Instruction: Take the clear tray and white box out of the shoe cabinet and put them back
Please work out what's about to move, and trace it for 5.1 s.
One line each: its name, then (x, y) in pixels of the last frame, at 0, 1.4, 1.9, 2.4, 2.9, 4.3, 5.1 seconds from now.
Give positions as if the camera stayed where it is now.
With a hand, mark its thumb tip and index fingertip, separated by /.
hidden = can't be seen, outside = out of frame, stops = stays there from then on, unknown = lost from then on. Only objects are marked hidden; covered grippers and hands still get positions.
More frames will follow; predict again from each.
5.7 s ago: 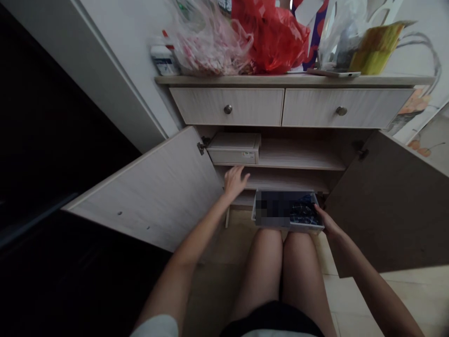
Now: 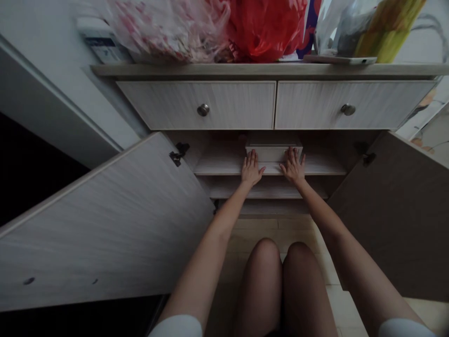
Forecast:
left cabinet door: (116, 232) (116, 232) (136, 229) (154, 226) (207, 200) (220, 179) (221, 176)
right cabinet door: (400, 220) (400, 220) (400, 220) (390, 218) (349, 198) (322, 180) (323, 177)
left hand: (264, 167)/(257, 153) (221, 181)/(221, 184) unknown
right hand: (281, 164)/(286, 151) (327, 191)/(327, 191) unknown

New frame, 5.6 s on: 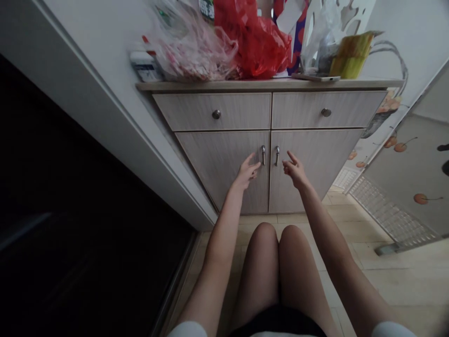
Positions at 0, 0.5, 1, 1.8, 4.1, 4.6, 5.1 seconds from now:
left cabinet door: (227, 170) (227, 170) (227, 170) (228, 176) (144, 206) stops
right cabinet door: (312, 168) (312, 168) (312, 168) (313, 173) (382, 199) stops
left hand: (260, 163)/(255, 153) (253, 177)/(254, 165) (263, 169)/(261, 161) (259, 173)/(259, 170) (214, 196)/(206, 183) (262, 147)/(261, 139) (249, 153)/(250, 144)
right hand: (283, 161)/(287, 149) (290, 178)/(291, 161) (286, 167)/(286, 160) (284, 172)/(284, 169) (349, 190)/(347, 183) (297, 138)/(291, 140) (289, 141)/(283, 143)

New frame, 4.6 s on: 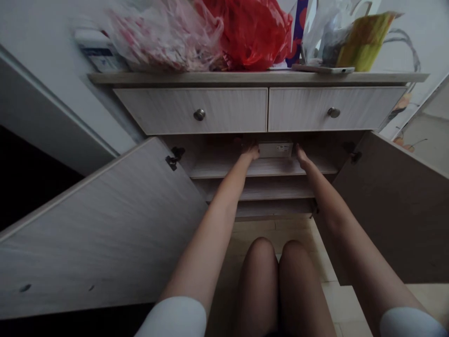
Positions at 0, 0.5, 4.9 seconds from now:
white box: (274, 149) (263, 153) (219, 160)
left hand: (258, 151)/(257, 141) (243, 158)/(245, 147) (221, 162)/(219, 156)
right hand: (298, 140)/(291, 142) (288, 144)/(281, 146) unknown

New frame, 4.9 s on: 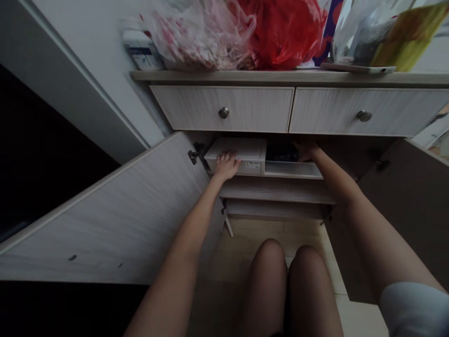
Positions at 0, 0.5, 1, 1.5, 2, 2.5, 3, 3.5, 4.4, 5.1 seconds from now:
white box: (237, 157) (237, 157) (240, 157) (237, 171) stops
dark folded umbrella: hidden (336, 159) (337, 168) (339, 164) stops
left cabinet door: (133, 217) (133, 217) (133, 217) (133, 217) (145, 219) (190, 215) (234, 191) (236, 180) (234, 178) (233, 185)
right cabinet door: (403, 220) (403, 220) (403, 220) (403, 220) (384, 213) (364, 205) (343, 197) (337, 186) (335, 184) (342, 191)
left hand: (239, 159)/(236, 153) (240, 160)/(236, 153) (240, 160)/(236, 153) (240, 152)/(234, 149) (74, 284)/(26, 279) (146, 267)/(153, 252) (266, 194)/(266, 192) (278, 173)/(277, 173) (278, 165)/(278, 163) (268, 169)/(265, 190)

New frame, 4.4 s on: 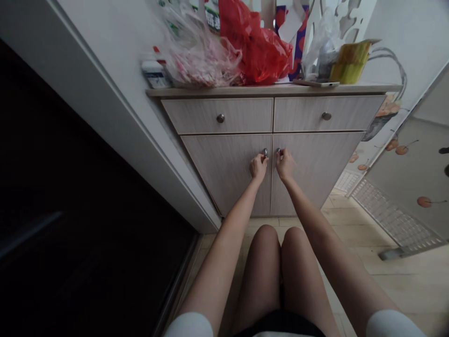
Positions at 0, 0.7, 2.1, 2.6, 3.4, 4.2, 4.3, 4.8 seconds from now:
left cabinet door: (230, 173) (230, 174) (231, 176) (222, 189) (185, 207) (158, 212) (157, 205) (157, 205)
right cabinet door: (313, 171) (314, 173) (314, 175) (327, 182) (374, 206) (389, 206) stops
left hand: (267, 159)/(266, 158) (257, 160)/(256, 178) (266, 163)/(267, 164) (240, 196)/(242, 198) (163, 233)/(160, 232) (118, 257)/(110, 250) (149, 246)/(134, 242) (264, 162)/(266, 161)
right hand: (279, 152)/(278, 153) (299, 163)/(298, 176) (280, 161)/(278, 164) (317, 198)/(313, 195) (423, 233)/(419, 230) outside (412, 229)/(412, 215) (302, 161)/(301, 159)

